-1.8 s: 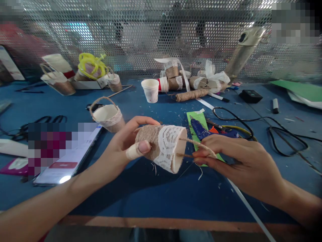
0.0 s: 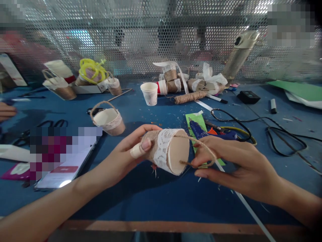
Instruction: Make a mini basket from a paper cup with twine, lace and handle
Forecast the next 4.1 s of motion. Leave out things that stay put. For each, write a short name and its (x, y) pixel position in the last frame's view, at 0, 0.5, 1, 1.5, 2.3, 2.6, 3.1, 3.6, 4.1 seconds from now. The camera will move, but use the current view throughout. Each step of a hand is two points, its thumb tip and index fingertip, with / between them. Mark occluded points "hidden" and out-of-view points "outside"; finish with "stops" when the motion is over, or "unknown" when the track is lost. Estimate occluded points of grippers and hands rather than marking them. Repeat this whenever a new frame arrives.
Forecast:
twine-wrapped paper cup basket with white lace and twine handle: (166, 151) (175, 160) (179, 186) (177, 169) (176, 169) (175, 169) (174, 168) (176, 172) (177, 175)
left hand: (151, 141)/(162, 134) (157, 142)/(182, 169) (166, 154)/(187, 173) (174, 196)/(179, 150) (169, 194)/(178, 150) (169, 193)/(179, 149) (168, 196)/(178, 150) (169, 199)/(178, 153) (170, 200)/(179, 154)
right hand: (196, 173)/(197, 169) (204, 153)/(203, 147) (200, 164)/(198, 163) (203, 157)/(204, 158) (204, 157)/(200, 158) (203, 158)/(199, 160) stops

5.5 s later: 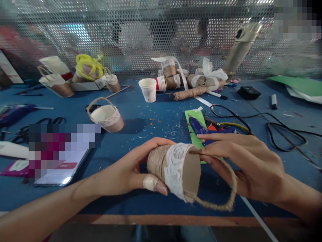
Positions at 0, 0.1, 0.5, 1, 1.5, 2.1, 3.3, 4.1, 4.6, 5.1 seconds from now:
twine-wrapped paper cup basket with white lace and twine handle: (174, 170) (174, 170) (174, 169) (174, 171) (175, 175) (175, 177) (176, 179) (175, 175) (175, 177) (177, 179)
left hand: (169, 198)/(179, 150) (169, 197)/(178, 148) (169, 195)/(178, 148) (169, 199)/(178, 148) (167, 206)/(180, 151) (170, 204)/(180, 151) (173, 205)/(181, 155) (171, 202)/(180, 150) (172, 203)/(181, 151) (173, 205)/(182, 153)
right hand: (208, 159)/(205, 162) (208, 160)/(204, 162) (211, 159)/(205, 162) (209, 159)/(207, 161) (205, 161)/(203, 161) (205, 163)/(207, 167) (198, 162)/(199, 169) (196, 159)/(197, 162) (199, 161)/(198, 165) (199, 164)/(199, 169)

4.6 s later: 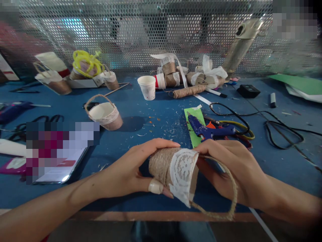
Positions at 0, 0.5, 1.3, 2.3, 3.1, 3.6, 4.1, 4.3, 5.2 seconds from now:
twine-wrapped paper cup basket with white lace and twine handle: (174, 173) (176, 176) (177, 177) (170, 162) (174, 186) (174, 190) (172, 184) (172, 185) (171, 180)
left hand: (170, 199)/(180, 148) (171, 201)/(181, 150) (171, 204)/(180, 150) (166, 184)/(172, 143) (166, 213)/(179, 161) (167, 223)/(185, 165) (165, 221)/(184, 161) (165, 220)/(184, 162) (169, 211)/(182, 158)
right hand: (197, 158)/(197, 162) (198, 161)/(198, 166) (195, 160)/(198, 165) (185, 146)/(180, 148) (190, 165)/(192, 171) (192, 169)/(197, 176) (189, 164)/(197, 174) (189, 164)/(198, 173) (187, 162)/(192, 167)

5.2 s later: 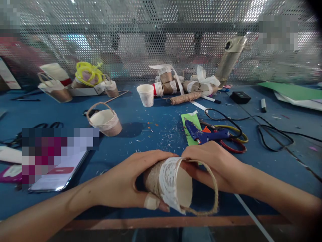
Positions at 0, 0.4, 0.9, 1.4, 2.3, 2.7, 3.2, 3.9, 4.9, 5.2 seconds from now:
twine-wrapped paper cup basket with white lace and twine handle: (169, 183) (168, 180) (169, 184) (170, 188) (169, 183) (168, 179) (163, 166) (166, 172) (170, 175) (164, 161)
left hand: (167, 213)/(179, 161) (166, 209)/(178, 160) (165, 215)/(178, 162) (168, 217)/(180, 166) (167, 211)/(179, 163) (163, 209)/(176, 156) (159, 200)/(169, 140) (161, 204)/(173, 148) (162, 191)/(176, 151) (159, 173)/(168, 141)
right hand: (184, 165)/(189, 170) (184, 166)/(187, 170) (183, 168)/(188, 172) (187, 173)/(190, 174) (182, 180)/(184, 172) (184, 166)/(183, 167) (197, 150)/(193, 151) (193, 155)/(194, 157) (189, 161)/(185, 152) (191, 155)/(193, 159)

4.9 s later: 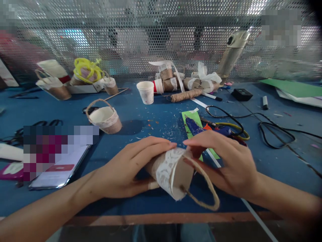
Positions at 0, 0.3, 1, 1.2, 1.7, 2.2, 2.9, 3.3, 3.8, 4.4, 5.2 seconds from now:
twine-wrapped paper cup basket with white lace and twine handle: (171, 172) (165, 159) (161, 157) (161, 155) (165, 158) (161, 151) (164, 157) (164, 158) (165, 162) (161, 155) (160, 155)
left hand: (163, 188)/(177, 148) (159, 171)/(169, 138) (158, 168)/(164, 137) (159, 173)/(163, 134) (163, 178)/(168, 137) (161, 169)/(162, 130) (162, 174)/(166, 137) (163, 179)/(166, 136) (163, 183)/(169, 139) (158, 181)/(160, 132) (158, 174)/(159, 131)
right hand: (190, 158)/(186, 149) (192, 152)/(195, 156) (190, 161)/(185, 166) (187, 173)/(178, 170) (186, 173)/(180, 176) (182, 172)/(176, 168) (188, 169)/(181, 169) (184, 174)/(179, 172) (193, 179)/(186, 183) (185, 173)/(175, 168) (189, 171)/(175, 167)

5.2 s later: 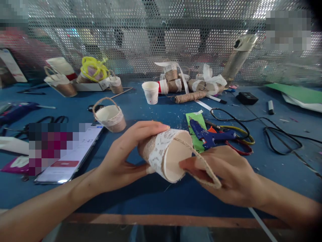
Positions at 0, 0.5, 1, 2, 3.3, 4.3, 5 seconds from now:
twine-wrapped paper cup basket with white lace and twine handle: (167, 155) (169, 159) (171, 164) (170, 161) (172, 150) (162, 157) (161, 156)
left hand: (165, 174)/(168, 130) (166, 177)/(172, 135) (166, 178)/(176, 140) (167, 177)/(176, 138) (165, 177)/(176, 133) (166, 176)/(170, 135) (168, 176)/(169, 132)
right hand: (195, 172)/(182, 167) (193, 173)/(185, 165) (198, 178)/(187, 174) (194, 175)/(187, 173) (199, 164)/(197, 166) (193, 164)/(192, 166) (201, 162)/(202, 172)

